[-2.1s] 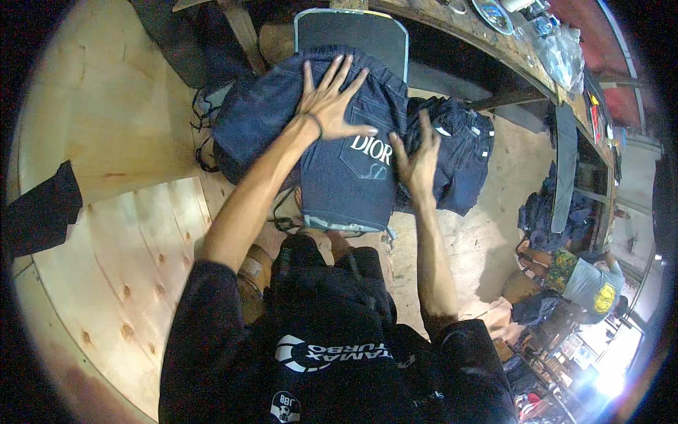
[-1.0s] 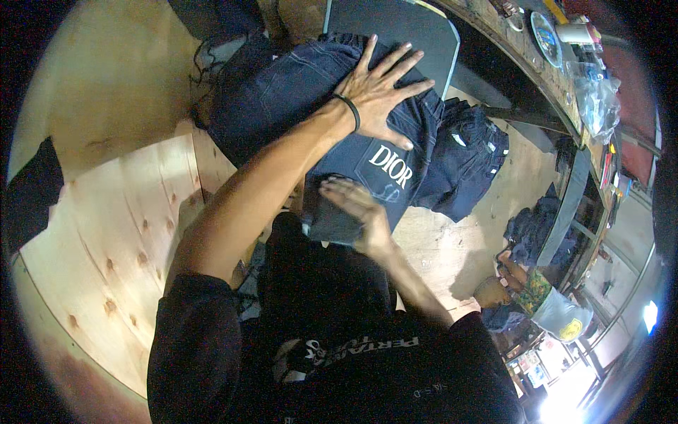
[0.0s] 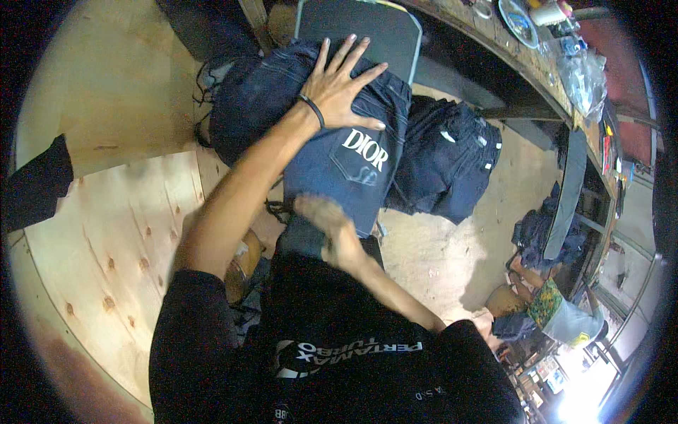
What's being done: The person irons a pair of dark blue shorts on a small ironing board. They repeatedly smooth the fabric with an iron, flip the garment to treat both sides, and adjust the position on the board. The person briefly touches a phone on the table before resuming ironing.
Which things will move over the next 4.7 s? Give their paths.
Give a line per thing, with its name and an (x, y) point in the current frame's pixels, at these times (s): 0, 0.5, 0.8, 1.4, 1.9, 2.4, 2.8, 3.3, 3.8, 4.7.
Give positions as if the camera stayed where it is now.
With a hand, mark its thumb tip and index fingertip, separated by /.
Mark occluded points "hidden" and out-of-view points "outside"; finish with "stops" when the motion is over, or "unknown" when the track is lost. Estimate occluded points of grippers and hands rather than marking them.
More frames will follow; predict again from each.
dark hand-held smoothing block: (308, 237) (369, 156) (238, 152) (345, 67) (387, 87) (323, 215) (346, 159) (365, 177) (362, 173) (492, 216)
dark blue denim shorts: (334, 143) (346, 149) (344, 167) (339, 129) (340, 132) (352, 131) (359, 134) (352, 136) (357, 133) (450, 169)
left hand: (380, 128)/(392, 63) (307, 164)/(291, 141) (278, 198)/(269, 181) (303, 61)/(282, 52) (352, 125)/(345, 119) (360, 111)/(347, 37) (362, 104)/(349, 25) (361, 103)/(349, 27) (367, 101)/(351, 25) (437, 206)/(444, 156)
right hand: (315, 240)/(302, 209) (376, 175)/(381, 139) (260, 169)/(247, 125) (354, 89)/(362, 46) (390, 109)/(404, 71) (326, 218)/(301, 185) (341, 200)/(313, 172) (348, 217)/(335, 186) (349, 181)/(352, 134) (491, 205)/(498, 215)

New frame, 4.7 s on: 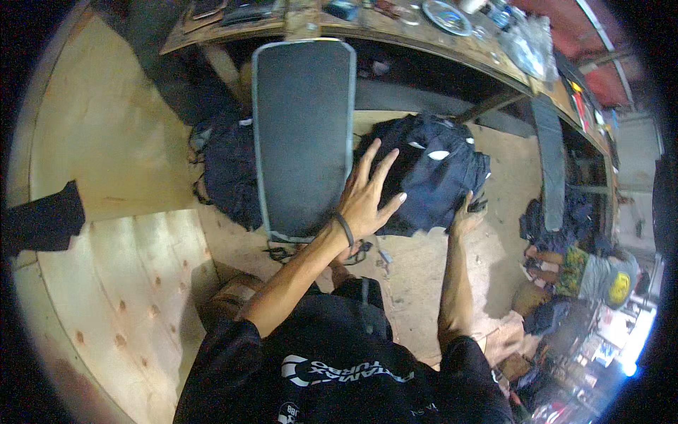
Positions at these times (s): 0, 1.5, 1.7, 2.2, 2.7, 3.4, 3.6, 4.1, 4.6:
dark hand-held smoothing block: (477, 205) (382, 138) (360, 211) (355, 195) (351, 181) (356, 185) stops
dark blue denim shorts: (231, 170) (303, 200) (293, 192) (303, 156) (295, 173) (299, 168) (302, 167) (301, 175) (304, 175)
left hand: (402, 197)/(392, 149) (308, 144)/(290, 120) (329, 196)/(328, 156) (335, 159)/(340, 134) (310, 191)/(286, 160) (313, 163)/(324, 144) (315, 160)/(328, 128) (322, 156)/(295, 127) (324, 152)/(332, 111)
right hand: (471, 193)/(485, 203) (370, 142)/(386, 130) (337, 194)/(361, 179) (328, 196)/(355, 185) (322, 189)/(347, 174) (327, 187)/(352, 175) (328, 185)/(354, 176) (329, 185)/(359, 175) (336, 186)/(370, 169)

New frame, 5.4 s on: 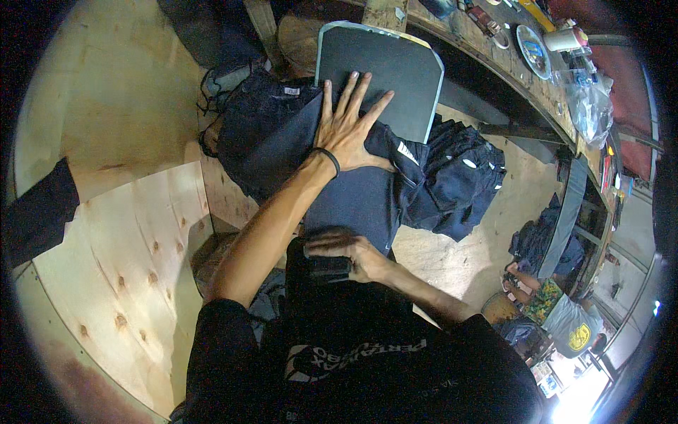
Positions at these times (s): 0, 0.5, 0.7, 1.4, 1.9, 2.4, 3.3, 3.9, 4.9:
dark hand-held smoothing block: (328, 267) (345, 278) (354, 274) (329, 231) (401, 164) (393, 226) (366, 255) (334, 253) (362, 208)
dark blue denim shorts: (350, 180) (354, 183) (353, 189) (355, 234) (362, 190) (388, 150) (385, 166) (386, 156) (390, 154)
left hand: (385, 169)/(392, 90) (381, 164)/(386, 89) (383, 162)/(388, 90) (322, 243)/(309, 222) (377, 170)/(313, 116) (402, 118)/(360, 43) (411, 115)/(391, 54) (415, 112)/(406, 60) (408, 112)/(390, 58)
right hand: (334, 263)/(309, 239) (352, 277)/(328, 257) (354, 272)/(335, 241) (333, 221)/(332, 197) (402, 177)/(415, 144) (382, 228)/(366, 195) (357, 263)/(341, 235) (341, 255)/(310, 233) (357, 214)/(339, 184)

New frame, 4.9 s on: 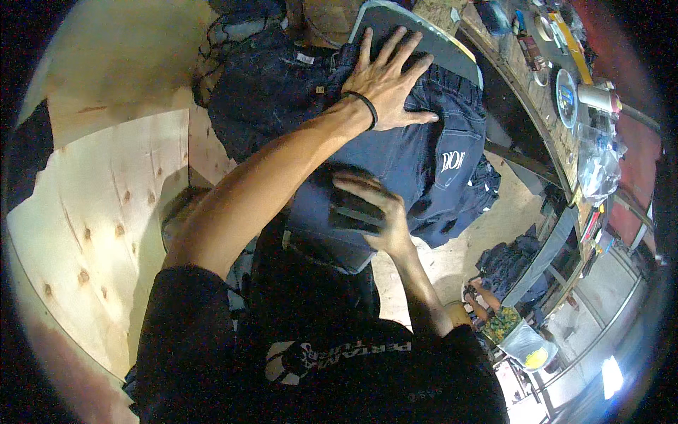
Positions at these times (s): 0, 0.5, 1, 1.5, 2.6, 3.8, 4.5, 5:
dark hand-held smoothing block: (356, 212) (390, 159) (344, 242) (328, 227) (322, 242) (223, 148) (429, 101) (425, 96)
dark blue denim shorts: (397, 159) (369, 142) (314, 193) (335, 124) (335, 137) (347, 176) (372, 135) (366, 127)
left hand: (429, 120)/(429, 57) (320, 168)/(303, 141) (298, 211)/(314, 193) (408, 165)/(463, 118) (417, 157)/(459, 104) (268, 184)/(265, 175) (385, 131)/(374, 89) (377, 134)/(376, 108)
right hand: (348, 216)/(337, 180) (381, 181)/(408, 154) (332, 249)/(363, 225) (328, 221)/(339, 185) (321, 264)/(306, 232) (238, 167)/(233, 130) (411, 115)/(445, 91) (412, 113)/(446, 90)

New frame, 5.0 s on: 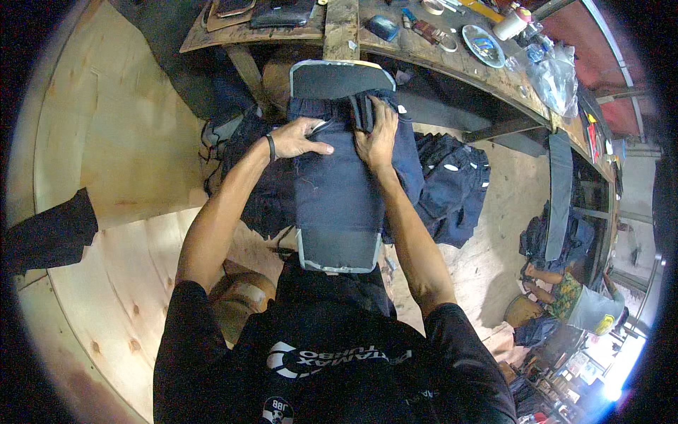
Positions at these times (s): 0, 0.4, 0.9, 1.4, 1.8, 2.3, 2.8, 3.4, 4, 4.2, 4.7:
dark hand-held smoothing block: (362, 112) (327, 243) (327, 217) (348, 231) (350, 241) (422, 152) (413, 312) (397, 308) (384, 304) (388, 308) (399, 272)
dark blue denim shorts: (347, 164) (357, 166) (358, 165) (362, 170) (358, 173) (357, 164) (365, 298) (445, 188) stops
dark blue denim shorts: (254, 175) (254, 175) (254, 175) (254, 175) (254, 175) (254, 175) (254, 175) (254, 175) (254, 175) (267, 173) (336, 297)
left hand: (336, 151)/(334, 138) (352, 150)/(324, 95) (355, 137)/(318, 74) (351, 136)/(317, 77) (355, 137)/(320, 78) (318, 115)/(284, 93) (357, 334)/(359, 310) (277, 177)/(270, 168) (277, 162)/(276, 145) (291, 170)/(289, 158) (331, 301)/(330, 298)
right hand: (362, 130)/(373, 99) (341, 243)/(314, 208) (330, 234)/(305, 207) (344, 241)/(326, 216) (348, 248)/(329, 218) (393, 159)/(423, 138) (406, 303)/(405, 299) (415, 268)/(426, 263) (375, 306)/(376, 292) (377, 305)/(380, 292) (360, 308)/(366, 297)

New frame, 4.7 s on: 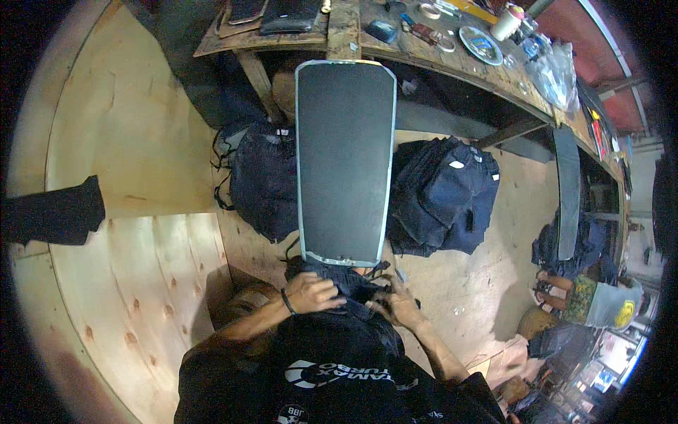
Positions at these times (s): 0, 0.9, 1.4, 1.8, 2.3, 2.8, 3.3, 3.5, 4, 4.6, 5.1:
dark hand-held smoothing block: (407, 273) (424, 164) (405, 149) (392, 192) (391, 192) (343, 217) (329, 203) (333, 224) (341, 249) (351, 193) (369, 134)
dark blue denim shorts: (339, 291) (320, 219) (323, 150) (329, 152) (337, 156) (321, 138) (313, 131) (313, 127) (322, 123) (318, 129) (312, 150)
left hand: (335, 301)/(333, 298) (366, 151)/(355, 129) (374, 149)/(363, 108) (376, 161)/(370, 129) (367, 141)/(358, 131) (361, 138)/(346, 85) (360, 141)/(354, 86) (359, 141)/(353, 83) (356, 141)/(351, 85) (357, 136)/(351, 82) (320, 179)/(303, 169)
right hand: (366, 310)/(373, 300) (413, 162)/(426, 159) (395, 143)/(404, 142) (369, 186)/(393, 181) (371, 183)/(394, 180) (341, 233)/(338, 185) (329, 219)/(310, 183) (335, 236)/(309, 211) (353, 247)/(329, 224) (340, 248)/(323, 224) (375, 151)/(371, 114)

